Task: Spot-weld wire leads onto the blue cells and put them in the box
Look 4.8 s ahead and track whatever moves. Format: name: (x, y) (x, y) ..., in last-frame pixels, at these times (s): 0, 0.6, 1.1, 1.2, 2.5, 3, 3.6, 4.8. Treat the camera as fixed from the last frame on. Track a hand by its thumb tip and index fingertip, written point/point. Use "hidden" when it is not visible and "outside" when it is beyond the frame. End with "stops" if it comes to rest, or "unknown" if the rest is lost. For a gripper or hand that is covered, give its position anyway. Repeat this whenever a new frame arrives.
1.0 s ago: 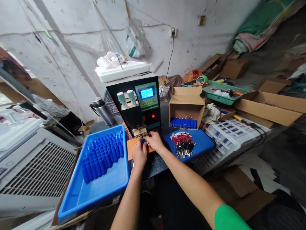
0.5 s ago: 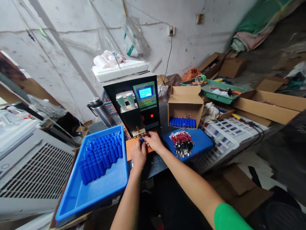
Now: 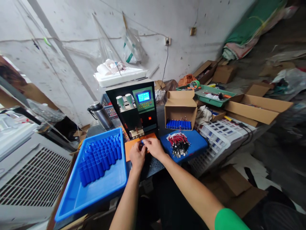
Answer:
blue cylindrical cell: (142, 144) (177, 124) (188, 119) (188, 120) (188, 119) (189, 119) (188, 119) hidden
left hand: (144, 145)/(143, 143) (146, 142)/(143, 142) (146, 143)/(144, 141) (146, 143)/(144, 141) (147, 143)/(145, 141) (147, 144)/(145, 142) (147, 144)/(145, 142) (145, 153)/(145, 151)
right hand: (143, 140)/(142, 144) (176, 125)/(175, 122) (188, 123)/(188, 119) (188, 123)/(189, 119) (190, 122)/(188, 119) (192, 123)/(189, 118) (178, 126)/(178, 128) (147, 145)/(148, 149)

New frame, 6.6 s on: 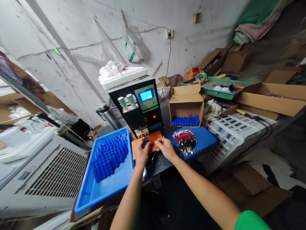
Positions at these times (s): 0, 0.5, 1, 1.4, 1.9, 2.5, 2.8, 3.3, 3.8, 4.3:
red and black wire lead: (155, 147) (149, 136) (147, 135) (147, 135) (148, 134) (151, 140) (152, 141) (148, 145) (150, 143) (157, 139)
right hand: (154, 140)/(156, 143) (148, 135)/(148, 137) (146, 135)/(147, 137) (146, 135)/(147, 137) (146, 136)/(146, 137) (150, 139)/(153, 142) (151, 137)/(153, 141) (149, 143)/(150, 144) (151, 140)/(153, 142) (154, 136)/(156, 139)

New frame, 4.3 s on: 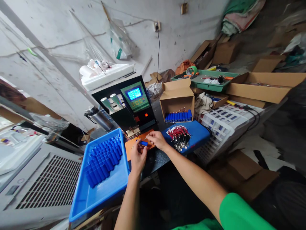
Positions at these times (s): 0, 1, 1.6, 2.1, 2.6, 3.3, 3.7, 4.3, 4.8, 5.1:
blue cylindrical cell: (143, 144) (138, 141) (138, 141) (138, 141) (138, 141) (139, 142) (141, 140) (186, 110) stops
red and black wire lead: (149, 139) (145, 137) (141, 137) (140, 137) (140, 137) (141, 138) hidden hidden hidden hidden
right hand: (146, 136)/(148, 139) (145, 135)/(147, 138) (139, 136)/(141, 139) (138, 137)/(140, 139) (139, 137)/(141, 139) (141, 137)/(141, 141) (142, 138)/(144, 141) (186, 115)/(184, 110) (185, 117)/(184, 110) (181, 121)/(179, 122)

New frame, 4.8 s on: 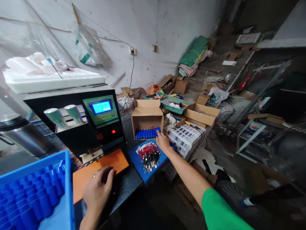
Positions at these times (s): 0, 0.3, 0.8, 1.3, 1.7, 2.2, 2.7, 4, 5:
blue cylindrical cell: hidden hidden hidden hidden hidden hidden hidden (44, 210) (102, 172)
red and black wire lead: hidden hidden (150, 145) (152, 138) (147, 136) (116, 177) (101, 193) (107, 180) (108, 166)
left hand: (112, 170)/(109, 167) (112, 170)/(109, 167) (112, 171)/(109, 168) (112, 171)/(110, 168) (112, 172)/(111, 169) (117, 186)/(116, 181) (101, 199)/(105, 199) (64, 199)/(60, 196) (107, 174)/(108, 168)
right hand: (157, 137)/(156, 131) (153, 141)/(152, 143) (151, 144)/(151, 146) (152, 135)/(152, 137) (146, 131)/(147, 134) (114, 163)/(118, 166) (101, 193)/(105, 192) (107, 180)/(109, 181) (107, 164)/(107, 167)

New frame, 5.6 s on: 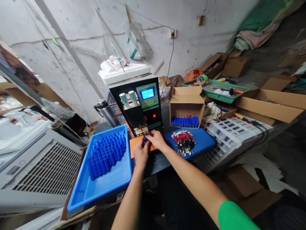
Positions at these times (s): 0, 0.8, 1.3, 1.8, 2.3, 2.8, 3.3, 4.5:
red and black wire lead: (148, 134) (147, 134) (147, 135) (150, 139) (151, 142) (148, 144) (152, 139) (158, 136)
right hand: (145, 135)/(146, 137) (145, 135)/(145, 137) (146, 135)/(147, 137) (149, 139)/(151, 142) (150, 137)/(151, 141) (148, 146)/(150, 146) (151, 136)/(154, 139) (156, 132)/(159, 135)

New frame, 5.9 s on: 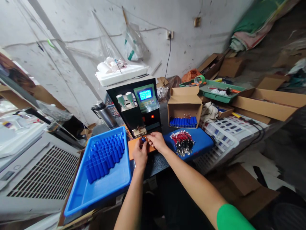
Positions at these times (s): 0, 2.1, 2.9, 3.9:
blue cylindrical cell: (143, 141) (143, 141) (154, 133) (190, 117)

